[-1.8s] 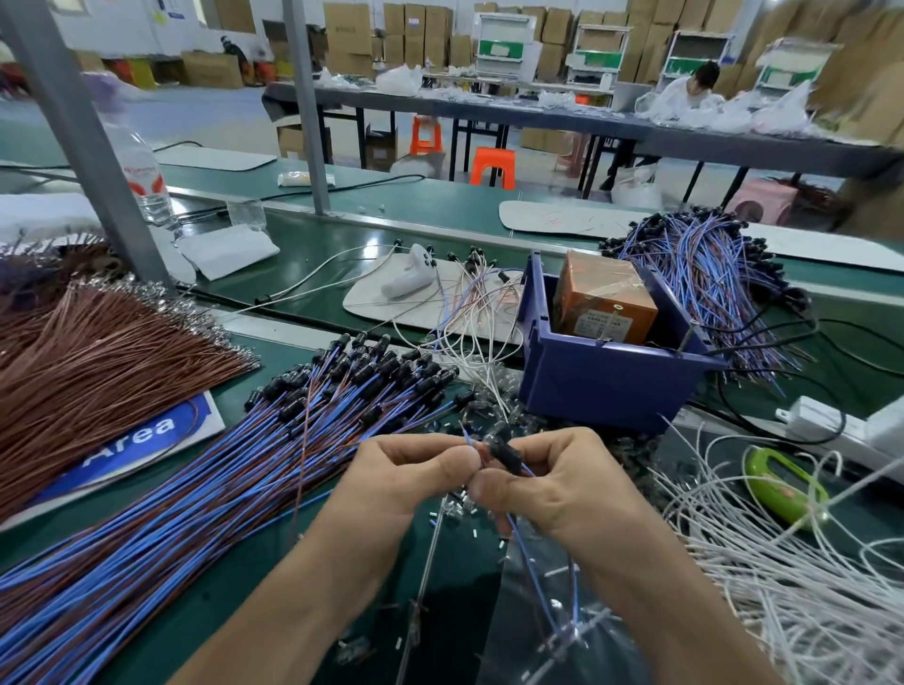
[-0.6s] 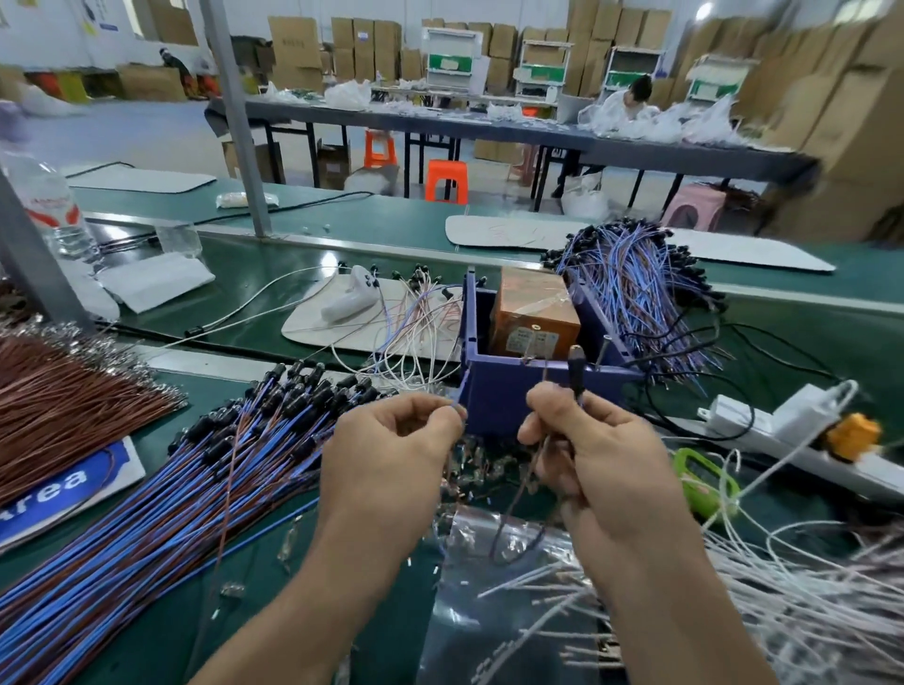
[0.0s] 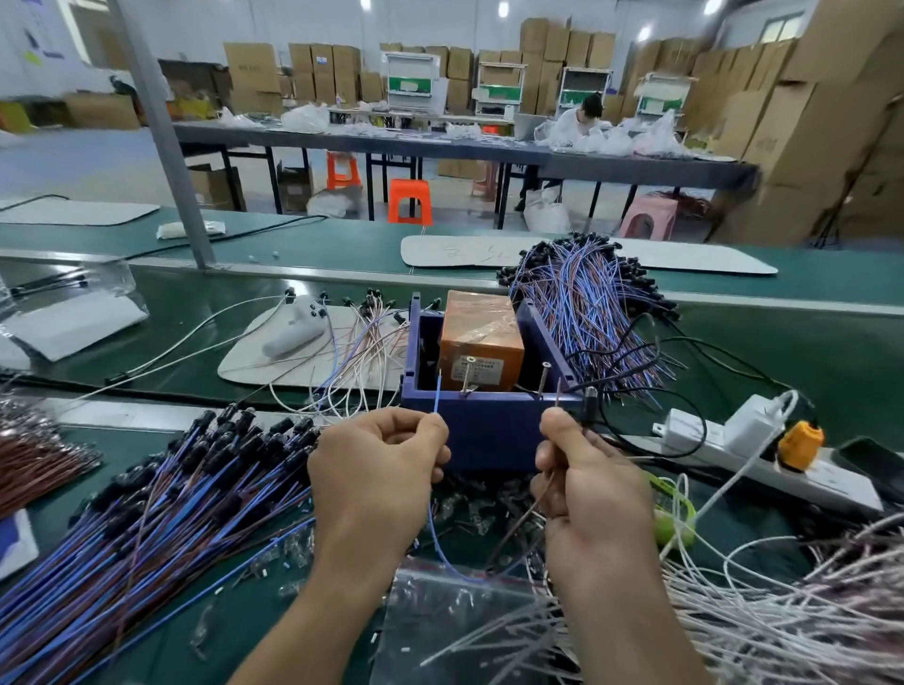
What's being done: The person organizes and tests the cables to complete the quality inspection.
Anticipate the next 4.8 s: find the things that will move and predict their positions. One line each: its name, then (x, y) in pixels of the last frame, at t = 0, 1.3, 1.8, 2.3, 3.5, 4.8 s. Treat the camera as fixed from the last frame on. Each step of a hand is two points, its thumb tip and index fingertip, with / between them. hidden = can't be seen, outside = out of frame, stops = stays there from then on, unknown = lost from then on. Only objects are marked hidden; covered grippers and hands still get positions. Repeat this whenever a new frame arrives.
blue and brown cable with black bulb socket: (483, 572) (495, 575) (490, 576) (486, 576) (503, 584) outside
left hand: (437, 417)/(444, 436) (458, 429)/(472, 427) (462, 429)/(478, 431) (461, 424)/(473, 423) (372, 427)/(381, 439) outside
right hand: (541, 415)/(551, 433) (553, 426)/(556, 439) (547, 421)/(558, 441) (530, 423)/(544, 449) (644, 440)/(594, 470) outside

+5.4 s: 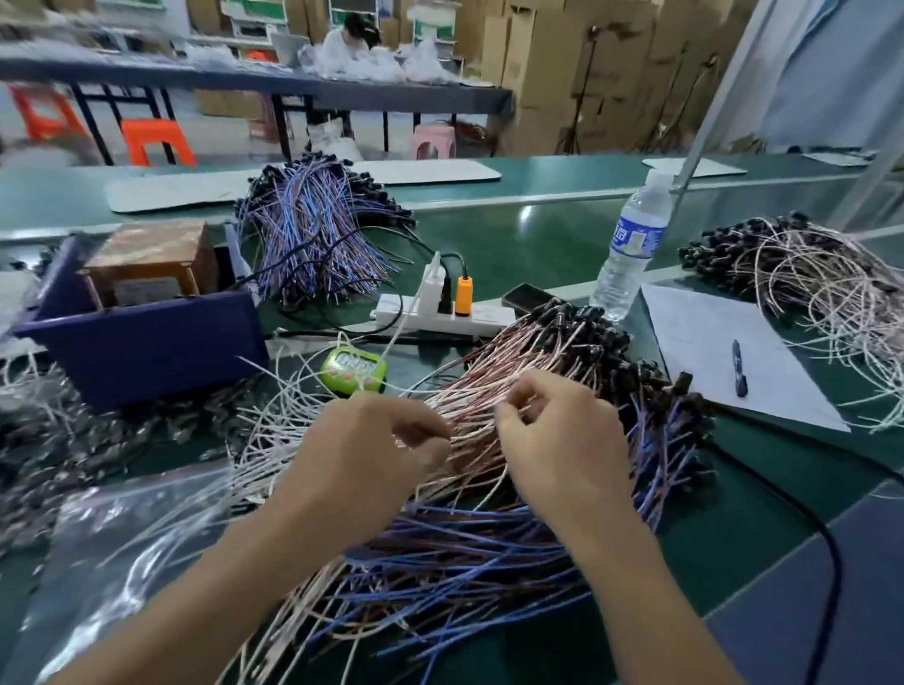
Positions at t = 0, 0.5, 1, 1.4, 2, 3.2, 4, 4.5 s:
blue and brown cable with black bulb socket: hidden hidden hidden outside outside outside (67, 607) (77, 603)
left hand: (450, 443)/(456, 433) (83, 406)/(87, 406) outside outside outside outside outside outside
right hand: (495, 399)/(504, 413) (104, 425)/(111, 436) outside outside outside outside outside outside

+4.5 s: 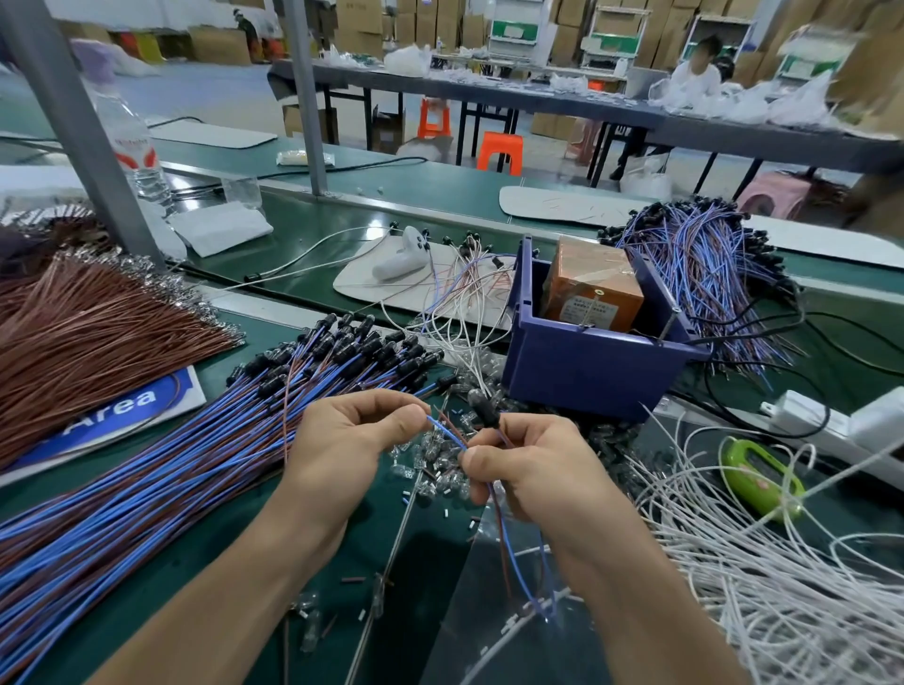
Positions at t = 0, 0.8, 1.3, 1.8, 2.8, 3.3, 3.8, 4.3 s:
blue and brown cable with black bulb socket: (531, 599) (512, 602) (563, 521) (622, 517) (600, 499) stops
left hand: (421, 414)/(429, 414) (459, 449)/(463, 438) (510, 368)/(521, 373) (560, 344)/(571, 359) (561, 363)/(576, 377) stops
right hand: (461, 466)/(469, 469) (463, 463)/(469, 475) (614, 370)/(619, 385) (702, 357)/(695, 373) (672, 378)/(664, 390) (675, 370)/(676, 391) (663, 368)/(665, 387) (661, 369)/(662, 390)

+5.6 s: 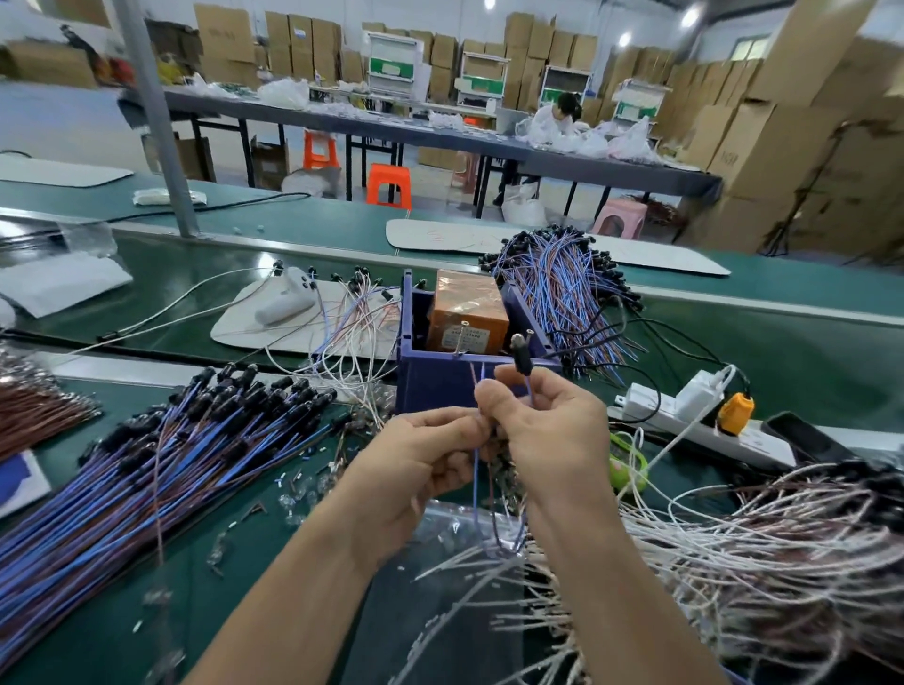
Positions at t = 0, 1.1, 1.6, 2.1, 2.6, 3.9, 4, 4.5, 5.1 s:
blue and brown cable with black bulb socket: (501, 545) outside hidden hidden hidden hidden hidden hidden hidden
blue and brown cable with black bulb socket: hidden hidden hidden hidden hidden hidden hidden (98, 465) (86, 426)
left hand: (498, 428)/(504, 430) outside (765, 610)/(786, 600) (475, 470)/(481, 464) (163, 466)/(177, 445) (93, 469)/(87, 415) (85, 468)/(84, 413) (66, 482)/(84, 463) (74, 440)/(69, 428)
right hand: (479, 382)/(490, 381) outside outside/(897, 608) (472, 452)/(469, 475) (287, 457)/(231, 441) (169, 418)/(130, 420) (168, 404)/(136, 409) (111, 412)/(105, 432) (231, 307)/(208, 311)

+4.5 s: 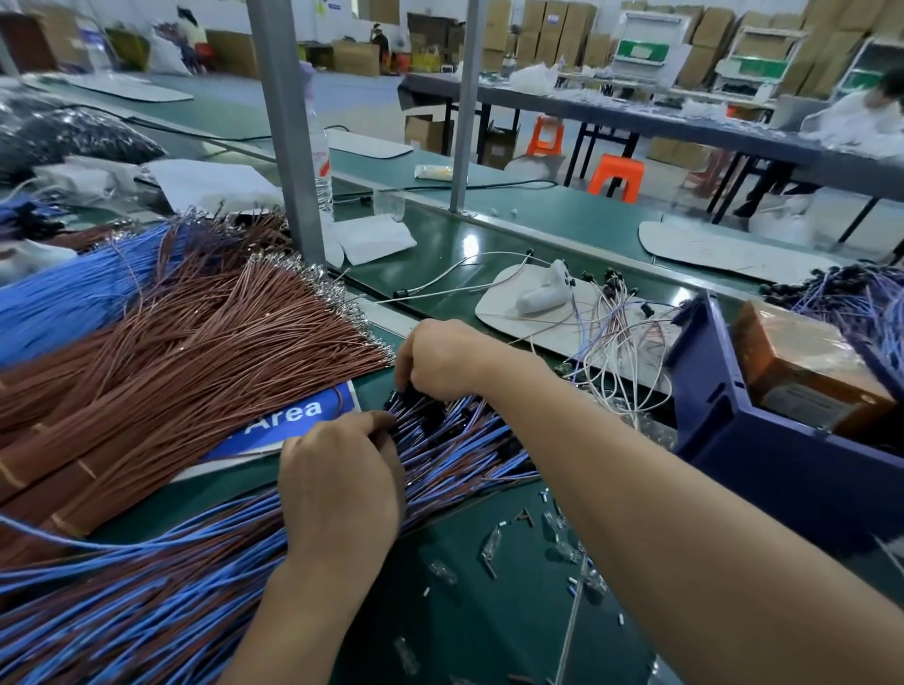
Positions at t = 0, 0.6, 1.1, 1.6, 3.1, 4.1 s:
blue and brown cable with black bulb socket: (394, 412) (415, 385) (644, 541) outside outside (860, 676)
left hand: (382, 424)/(392, 410) (406, 395)/(400, 381) (538, 511)/(546, 502) (833, 595)/(814, 609) (744, 540)/(760, 547) (770, 477)/(819, 480)
right hand: (415, 370)/(402, 385) (552, 302)/(534, 303) (816, 430)/(797, 476) (795, 594)/(766, 605) (782, 608)/(792, 629) outside

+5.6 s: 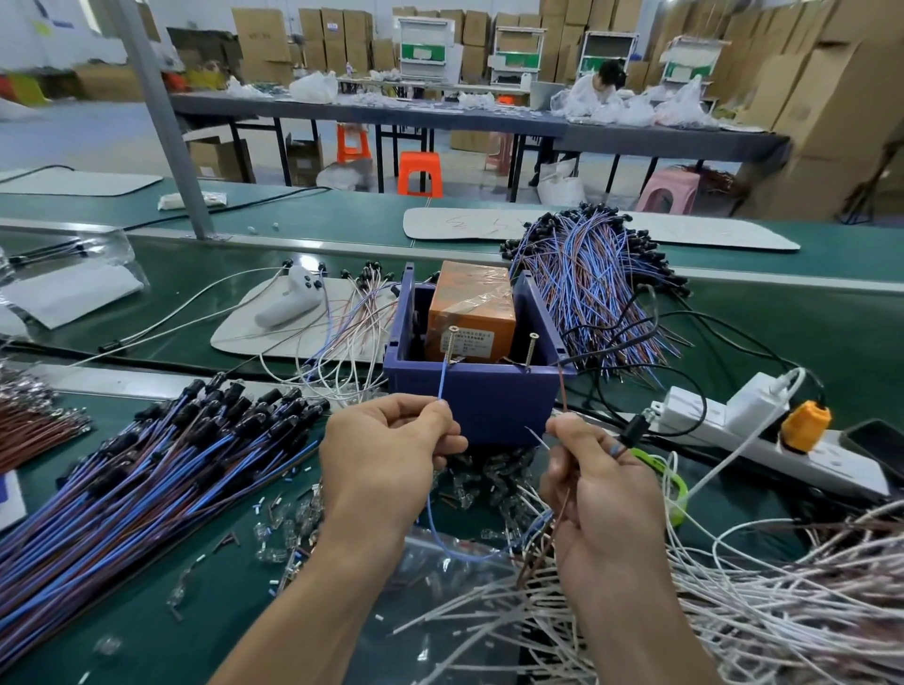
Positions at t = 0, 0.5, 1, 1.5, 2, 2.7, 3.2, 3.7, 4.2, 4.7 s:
blue and brown cable with black bulb socket: (483, 556) (483, 558) (483, 555) (483, 553) (485, 554) (475, 611) (642, 603) outside hidden hidden
left hand: (441, 407)/(450, 414) (430, 407)/(438, 414) (445, 405)/(455, 414) (450, 405)/(462, 398) (429, 403)/(440, 414) (443, 430)/(446, 445) (462, 495)/(461, 504) outside outside (431, 539)/(437, 551)
right hand: (548, 419)/(555, 431) (548, 414)/(563, 436) (543, 411)/(550, 428) (542, 405)/(553, 431) (552, 412)/(561, 433) (527, 412)/(496, 451) outside/(867, 568) outside outside (460, 558)/(472, 556)

